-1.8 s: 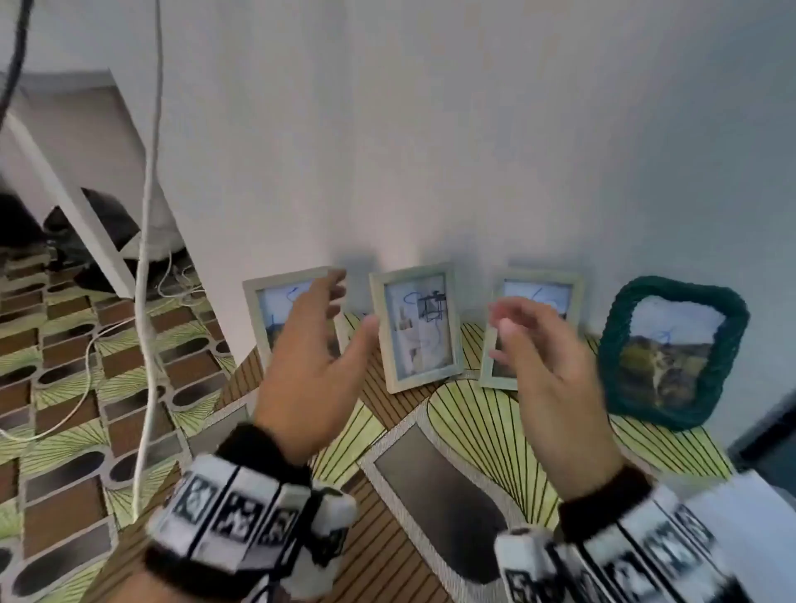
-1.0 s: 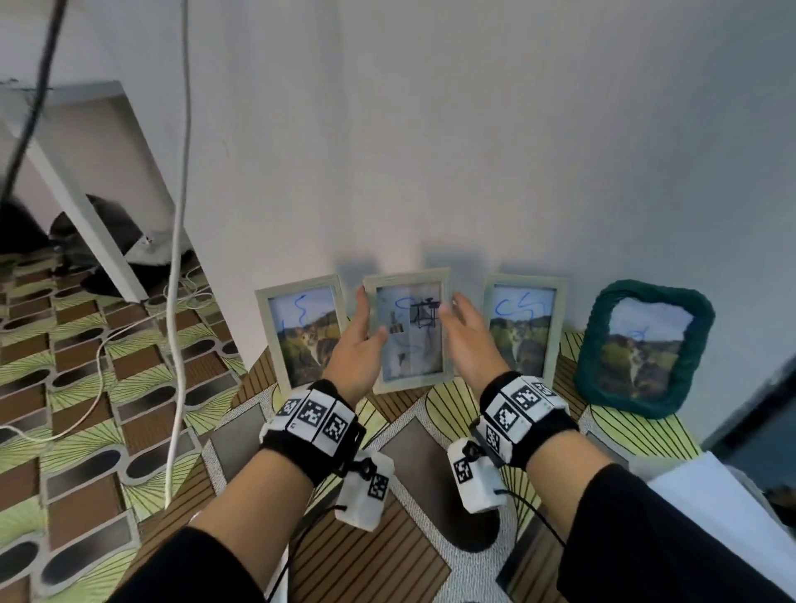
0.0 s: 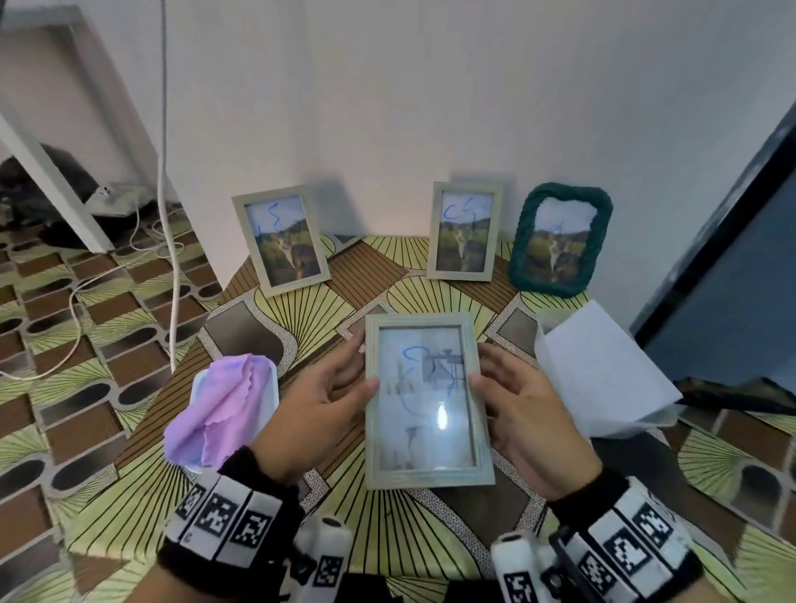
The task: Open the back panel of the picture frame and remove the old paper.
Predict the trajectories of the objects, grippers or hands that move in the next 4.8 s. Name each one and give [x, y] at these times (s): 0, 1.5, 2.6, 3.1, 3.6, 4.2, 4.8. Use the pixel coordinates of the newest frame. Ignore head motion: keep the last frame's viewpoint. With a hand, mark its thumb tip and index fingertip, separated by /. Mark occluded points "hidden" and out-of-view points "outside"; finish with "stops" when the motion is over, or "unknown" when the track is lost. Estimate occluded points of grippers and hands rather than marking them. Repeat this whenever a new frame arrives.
light wooden picture frame: [425, 399] [399, 400] [409, 448] stops
brown back panel with stand: hidden [417, 412] [409, 448] stops
left hand: [373, 383]/[370, 326] [394, 361]/[395, 343] [378, 445]/[379, 399] [378, 426]/[362, 424] [351, 413]/[369, 408] [373, 431]/[378, 395] [394, 511]/[419, 504]
right hand: [471, 374]/[468, 342] [424, 399]/[411, 363] [437, 441]/[440, 428] [437, 430]/[441, 428] [442, 416]/[449, 426] [437, 407]/[454, 416] [442, 417]/[423, 386]

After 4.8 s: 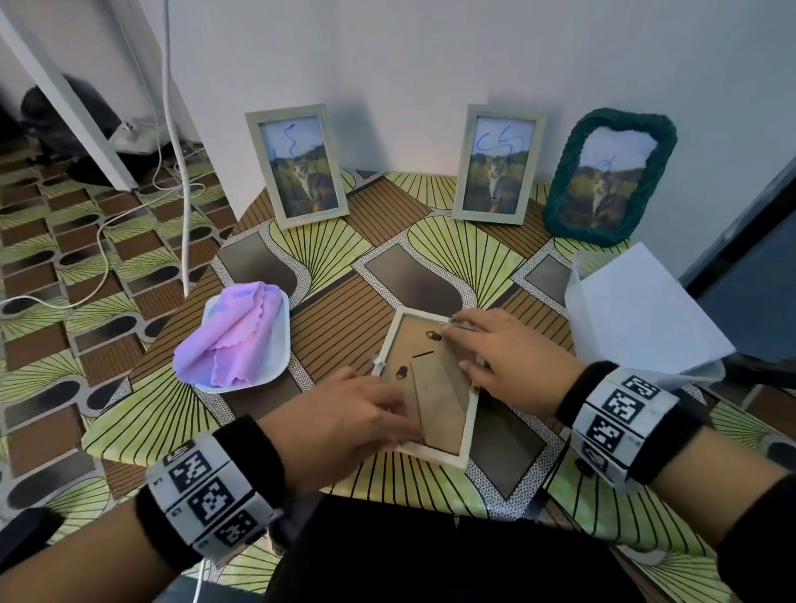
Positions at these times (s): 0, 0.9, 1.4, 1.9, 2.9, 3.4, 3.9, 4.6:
left hand: [402, 443]/[428, 438] [379, 378]/[386, 351] [357, 352]/[373, 354] [377, 359]/[372, 339] [398, 414]/[401, 343] [385, 390]/[386, 369] [398, 394]/[398, 365] [421, 416]/[455, 364]
right hand: [458, 358]/[440, 325] [484, 367]/[484, 368] [481, 345]/[514, 358] [484, 344]/[501, 362] [488, 398]/[525, 415] [470, 355]/[484, 374] [467, 359]/[472, 367] [477, 396]/[465, 338]

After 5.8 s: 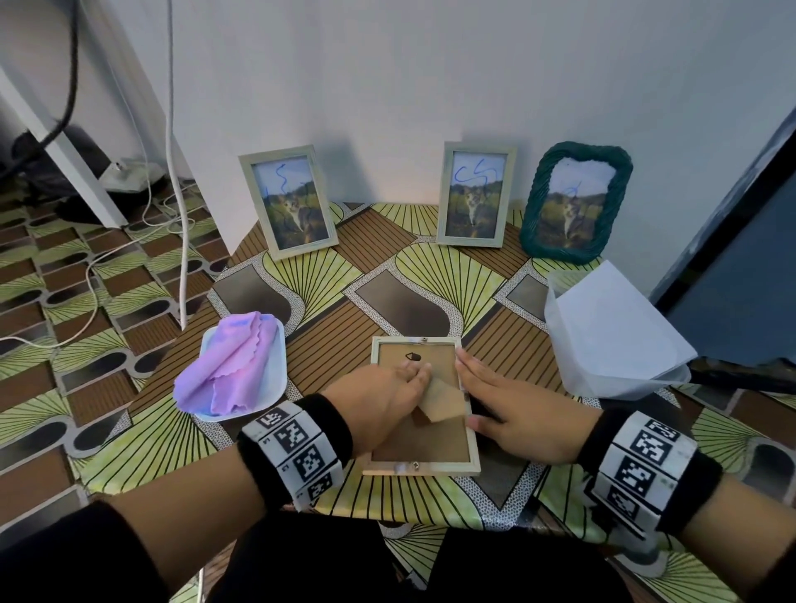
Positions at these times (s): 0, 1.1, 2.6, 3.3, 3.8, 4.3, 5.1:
brown back panel with stand: [423, 405] [351, 359] [317, 366] stops
left hand: [399, 403]/[431, 356] [332, 331]/[361, 307] [393, 404]/[403, 365] [421, 390]/[413, 348] [415, 368]/[409, 346] stops
right hand: [463, 416]/[454, 354] [466, 418]/[449, 350] [443, 405]/[434, 368] [429, 411]/[436, 356] [430, 410]/[437, 353] [425, 404]/[436, 350] [425, 405]/[439, 351]

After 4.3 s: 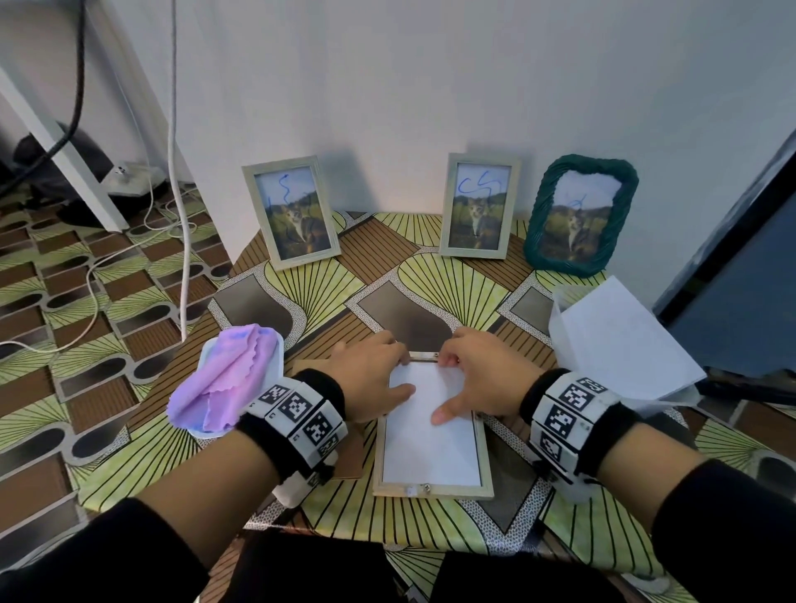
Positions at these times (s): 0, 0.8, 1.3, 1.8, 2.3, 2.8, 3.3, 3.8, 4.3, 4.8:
white paper sheet (old): [430, 424] [431, 425] [432, 425] [430, 424] [427, 423] [423, 423] [423, 419] [431, 415] [431, 415] [433, 407]
left hand: [417, 384]/[409, 361] [417, 381]/[408, 360] [417, 376]/[407, 360] [422, 384]/[406, 361] [406, 463]/[414, 399] [402, 476]/[407, 408] [406, 475]/[410, 409] [416, 469]/[411, 417] [409, 464]/[399, 419] [413, 433]/[399, 429]
right hand: [429, 422]/[440, 366] [428, 423]/[442, 367] [428, 422]/[443, 368] [421, 414]/[441, 366] [432, 458]/[426, 403] [442, 485]/[444, 439] [444, 474]/[437, 433] [434, 461]/[427, 412] [440, 461]/[431, 415] [443, 438]/[434, 409]

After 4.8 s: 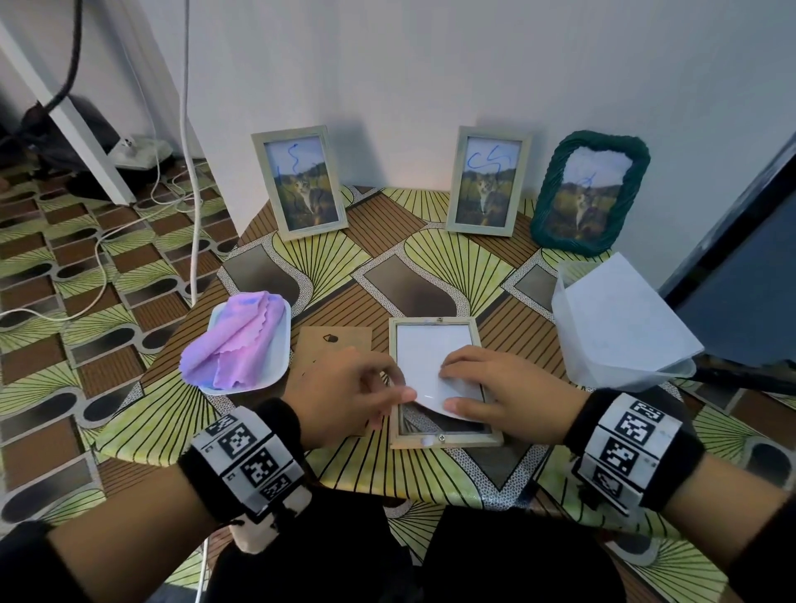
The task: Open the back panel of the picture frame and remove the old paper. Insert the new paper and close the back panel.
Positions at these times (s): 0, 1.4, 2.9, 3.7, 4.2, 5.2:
light wooden picture frame: [440, 383] [451, 379] [460, 382] [513, 377] stops
white paper sheet (old): [435, 372] [446, 374] [413, 325] [518, 332] [565, 352] [575, 373]
white paper sheet (new): [629, 318] [629, 318] [629, 318] [629, 318] [629, 318] [610, 325]
left hand: [415, 393]/[402, 390] [417, 380]/[409, 360] [389, 316]/[395, 270] [490, 314]/[494, 279] [531, 338]/[516, 317] [568, 334]/[561, 278]
right hand: [444, 401]/[436, 375] [461, 388]/[459, 341] [457, 346]/[451, 315] [601, 347]/[588, 331] [591, 366]/[574, 345] [658, 334]/[668, 333]

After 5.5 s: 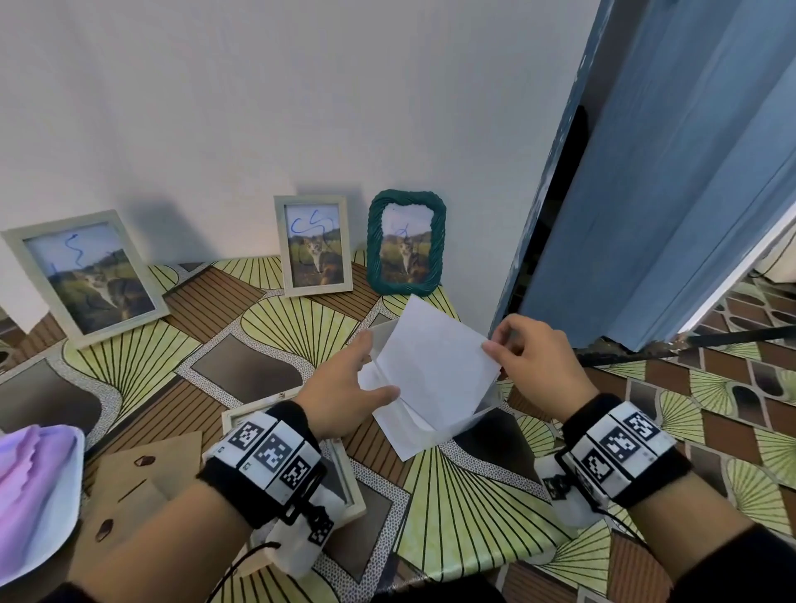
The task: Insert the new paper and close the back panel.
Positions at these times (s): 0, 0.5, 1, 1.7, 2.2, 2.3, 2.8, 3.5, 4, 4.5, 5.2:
light wooden picture frame: [296, 466] [296, 466] [296, 466] [279, 481] [274, 484] [273, 484] [271, 484] [262, 492] [258, 500] [254, 501] [282, 486]
brown back panel with stand: [133, 504] [133, 504] [133, 504] [133, 504] [133, 504] [133, 504] [133, 504] [77, 555] outside [50, 546] [211, 503]
white paper sheet (old): [408, 429] [411, 425] [363, 392] stops
white paper sheet (new): [438, 361] [449, 338] [407, 280] [297, 452] [266, 480] [258, 483] [239, 499] [220, 513] [199, 543] stops
left hand: [397, 385]/[387, 333] [397, 385]/[392, 340] [354, 331]/[338, 280] [247, 533]/[232, 446] [239, 543]/[231, 446] [238, 544]/[232, 446] [238, 539]/[232, 443] [187, 554]/[174, 462] outside/[155, 546] [146, 520]/[175, 453] [267, 545]/[302, 482]
right hand: [483, 339]/[493, 348] [495, 304]/[499, 313] [485, 278]/[484, 286] [355, 441]/[341, 415] [321, 479]/[313, 427] [314, 481]/[306, 427] [282, 497]/[291, 446] [271, 494]/[281, 431] [297, 515]/[293, 440] [316, 487]/[297, 454] [337, 493]/[319, 434]

